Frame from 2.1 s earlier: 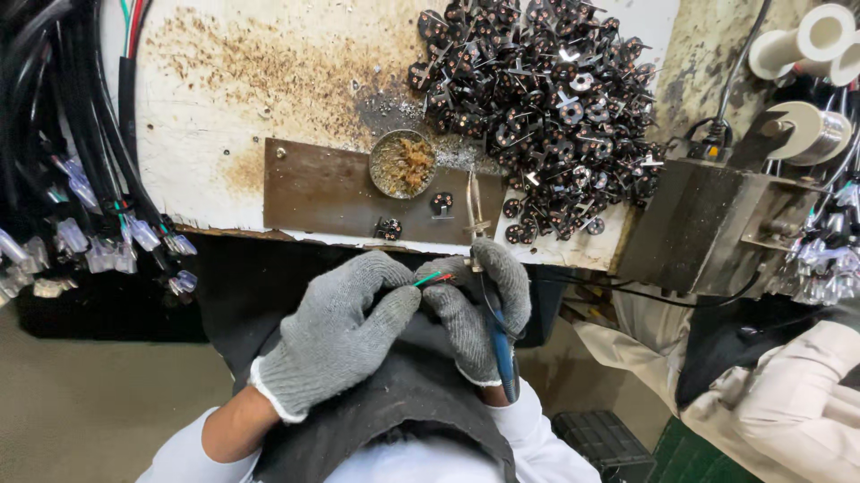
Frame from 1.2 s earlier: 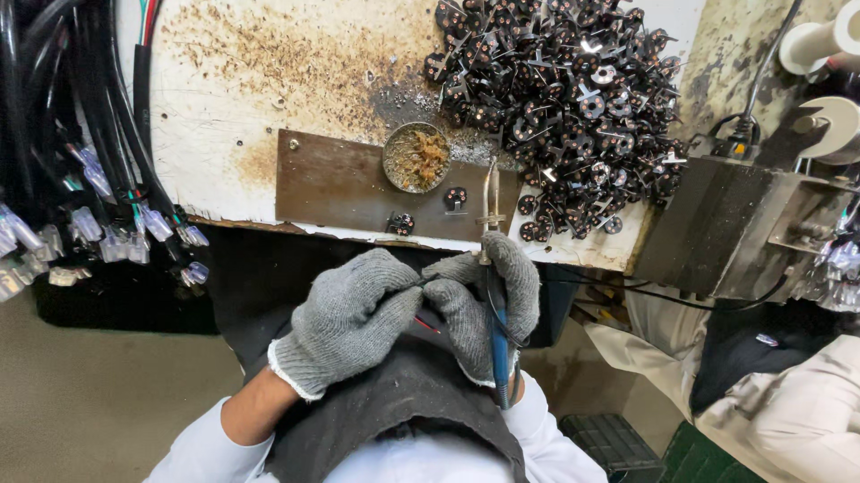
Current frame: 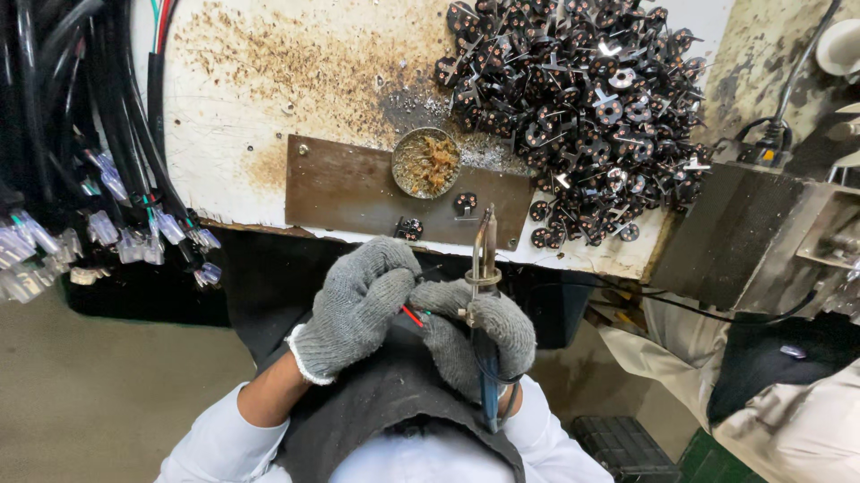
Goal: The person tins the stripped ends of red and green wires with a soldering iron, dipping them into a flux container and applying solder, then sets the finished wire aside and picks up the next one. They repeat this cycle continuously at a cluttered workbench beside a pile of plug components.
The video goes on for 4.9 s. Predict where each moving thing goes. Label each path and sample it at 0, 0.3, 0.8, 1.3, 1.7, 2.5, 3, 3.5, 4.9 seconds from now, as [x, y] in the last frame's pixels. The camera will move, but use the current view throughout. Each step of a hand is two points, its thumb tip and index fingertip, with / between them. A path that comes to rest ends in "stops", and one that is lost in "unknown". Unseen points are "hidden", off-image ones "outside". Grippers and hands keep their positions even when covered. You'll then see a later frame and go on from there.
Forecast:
blue-handled soldering iron: [485, 329] [478, 329] [495, 303] [495, 325] [505, 305] [501, 302] [508, 305] [486, 280] [450, 267]
black cable with red and green wires: [408, 311] [406, 315] [408, 319] [420, 307] [416, 313] [414, 336] [425, 301] [385, 228] [364, 232]
left hand: [405, 274]/[411, 277] [407, 273]/[413, 275] [413, 338]/[403, 333] [410, 298]/[406, 287] [418, 321]/[414, 299] [400, 343]/[422, 331] [426, 310]/[421, 290] [401, 222]/[390, 212] [386, 226]/[375, 218]
right hand: [427, 318]/[435, 306] [421, 323]/[437, 313] [441, 306]/[482, 266] [430, 316]/[434, 299] [444, 314]/[453, 291] [440, 308]/[471, 262] [452, 293]/[487, 261] [450, 245]/[467, 232] [420, 245]/[429, 235]

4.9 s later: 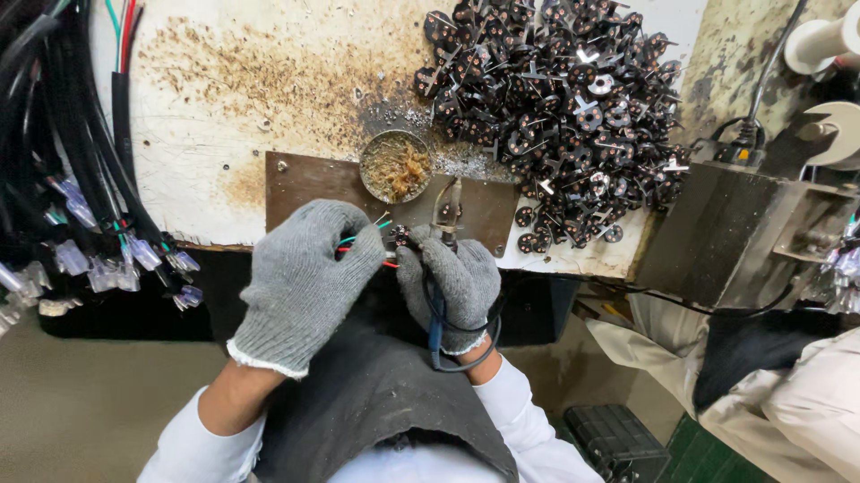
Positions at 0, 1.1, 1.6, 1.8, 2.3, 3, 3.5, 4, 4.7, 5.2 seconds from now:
blue-handled soldering iron: [438, 275] [464, 317] [505, 309] [500, 317] [464, 314] [488, 312] [624, 337] [507, 275] [578, 341] [450, 304]
black cable with red and green wires: [349, 244] [387, 267] [387, 264] [389, 264] [390, 264] [389, 262] [388, 261] [390, 257] [393, 270] [390, 260]
left hand: [371, 237]/[360, 229] [408, 261]/[389, 247] [404, 253]/[389, 246] [404, 256]/[390, 247] [406, 253]/[390, 244] [407, 255]/[388, 243] [404, 252]/[387, 246] [403, 245]/[390, 244] [409, 259]/[393, 254] [402, 292]/[399, 263]
right hand: [406, 254]/[415, 244] [435, 321]/[447, 290] [470, 299]/[475, 278] [470, 308]/[476, 282] [442, 303]/[452, 280] [454, 294]/[458, 279] [558, 274]/[566, 265] [482, 232]/[486, 211] [500, 292]/[521, 270] [420, 292]/[417, 278]

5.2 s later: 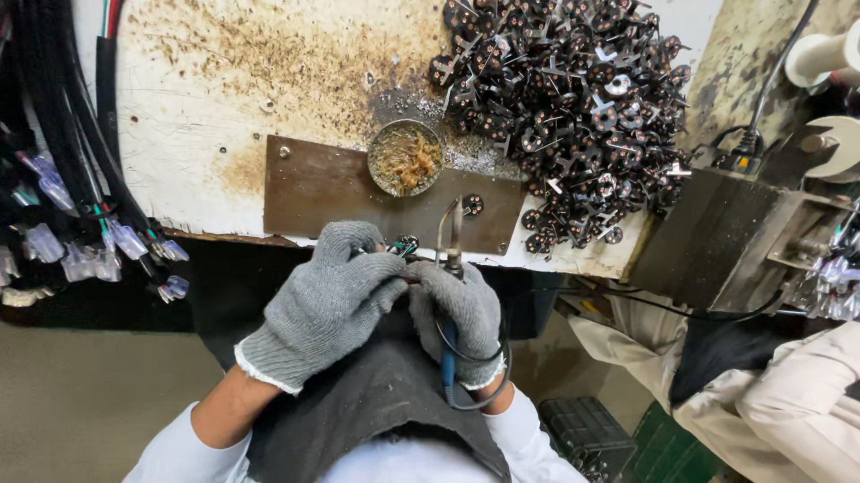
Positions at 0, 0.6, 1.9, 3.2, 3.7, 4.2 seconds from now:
blue-handled soldering iron: [450, 302] [493, 298] [489, 278] [444, 277] [444, 275] [462, 281]
black cable with red and green wires: [390, 255] [393, 308] [352, 241] [388, 232] stops
round black plug insert: [406, 246] [415, 278] hidden [410, 231] [395, 231] [392, 232]
left hand: [400, 288]/[398, 258] [409, 308]/[405, 293] [389, 224]/[373, 227] [386, 240]/[381, 227] [392, 252]/[379, 241] [395, 251]/[378, 245]
right hand: [418, 288]/[418, 274] [442, 301]/[491, 272] [440, 257]/[481, 242] [400, 245]/[421, 229] [411, 244]/[421, 236] [439, 264]/[461, 243]

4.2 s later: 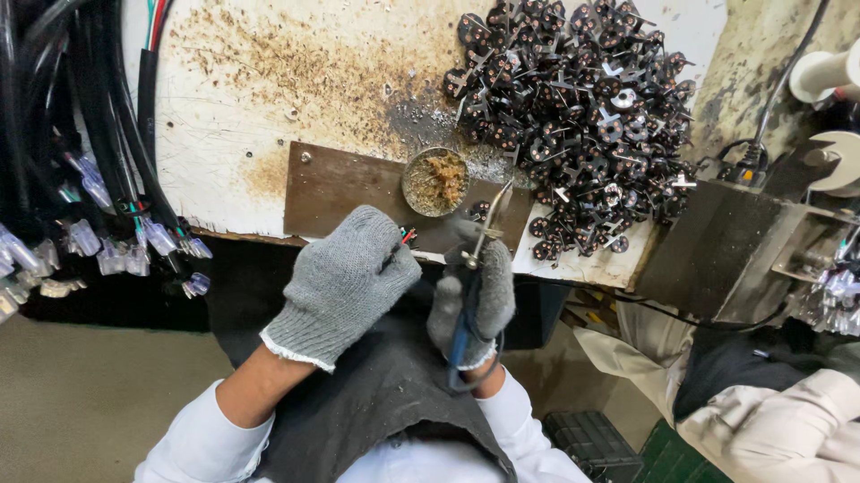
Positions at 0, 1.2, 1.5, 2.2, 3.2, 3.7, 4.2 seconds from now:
blue-handled soldering iron: [472, 284] [487, 306] [496, 317] [463, 322] [540, 288] [451, 274] [540, 310]
black cable with red and green wires: [403, 240] [404, 242] [406, 243] [407, 243] [409, 237] [363, 247] [366, 243]
round black plug insert: [404, 236] [407, 238] [410, 238] [409, 240] [411, 233] [376, 230] [378, 227]
round black plug insert: [480, 211] [480, 211] [480, 211] [480, 211] [480, 211] [431, 221] [417, 221]
left hand: [407, 255]/[391, 248] [407, 255]/[390, 250] [410, 261]/[392, 253] [413, 259]/[397, 252] [415, 243]/[400, 237] [387, 249]/[370, 242] [383, 243]/[362, 246]
right hand: [450, 268]/[471, 248] [457, 303]/[458, 279] [459, 309]/[464, 288] [439, 314]/[449, 290] [520, 268]/[551, 242] [439, 247]/[451, 230] [522, 255]/[532, 253]

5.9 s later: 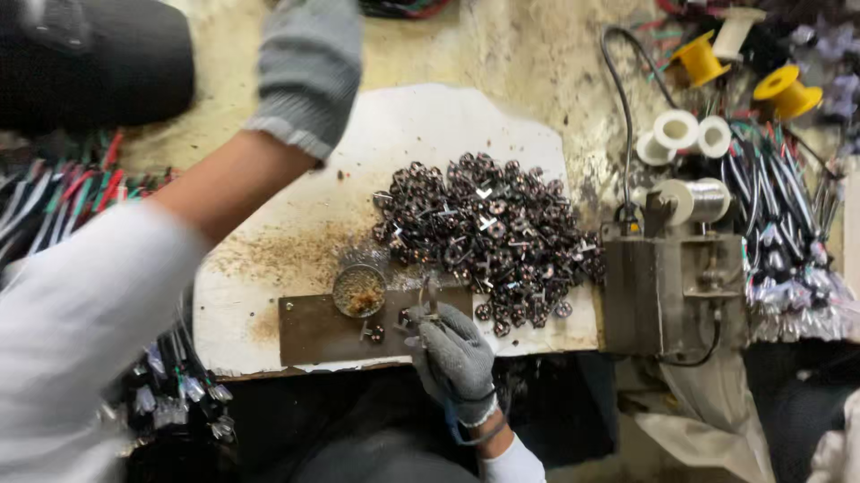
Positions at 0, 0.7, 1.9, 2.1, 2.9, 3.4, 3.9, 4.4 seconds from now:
blue-handled soldering iron: [441, 362] [468, 367] [474, 385] [474, 384] [461, 381] [474, 343] [444, 363] [451, 379]
black cable with red and green wires: hidden [171, 306] [407, 398] [409, 406] [393, 421] [348, 387] [336, 344] [344, 370]
right hand: [416, 337]/[418, 327] [443, 342]/[437, 347] [432, 396]/[455, 350] [428, 403]/[453, 347] [417, 417]/[444, 344] [434, 345]/[466, 306] [407, 352]/[408, 347] [441, 351]/[431, 339]

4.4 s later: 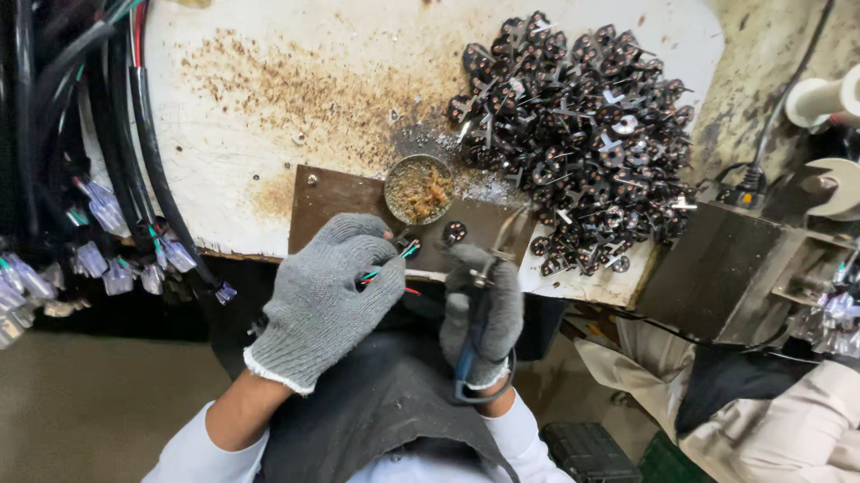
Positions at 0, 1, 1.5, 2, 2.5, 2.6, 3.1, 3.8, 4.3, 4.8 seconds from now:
blue-handled soldering iron: [481, 306] [493, 321] [502, 329] [483, 332] [455, 335] [479, 329] [539, 295] [448, 300] [526, 302] [501, 320]
black cable with red and green wires: [371, 276] [380, 282] [382, 283] [381, 284] [379, 284] [378, 281] [381, 275] [339, 281] [406, 285] [413, 304]
round black plug insert: [407, 244] [409, 249] [411, 250] [407, 253] [406, 251] [407, 249] [409, 248] [369, 246] [420, 261] [421, 279]
left hand: [398, 268]/[389, 253] [404, 275]/[395, 259] [405, 276]/[398, 258] [405, 276]/[396, 262] [403, 275]/[392, 261] [404, 272]/[392, 259] [406, 269]/[393, 258] [366, 274]/[348, 266] [421, 304]/[414, 276] [418, 328]/[413, 309]
right hand: [480, 274]/[465, 253] [454, 326]/[465, 296] [472, 321]/[473, 291] [447, 322]/[457, 297] [437, 328]/[444, 303] [450, 321]/[456, 290] [522, 275]/[545, 250] [429, 264]/[438, 244] [483, 283]/[495, 270] [457, 323]/[505, 273]

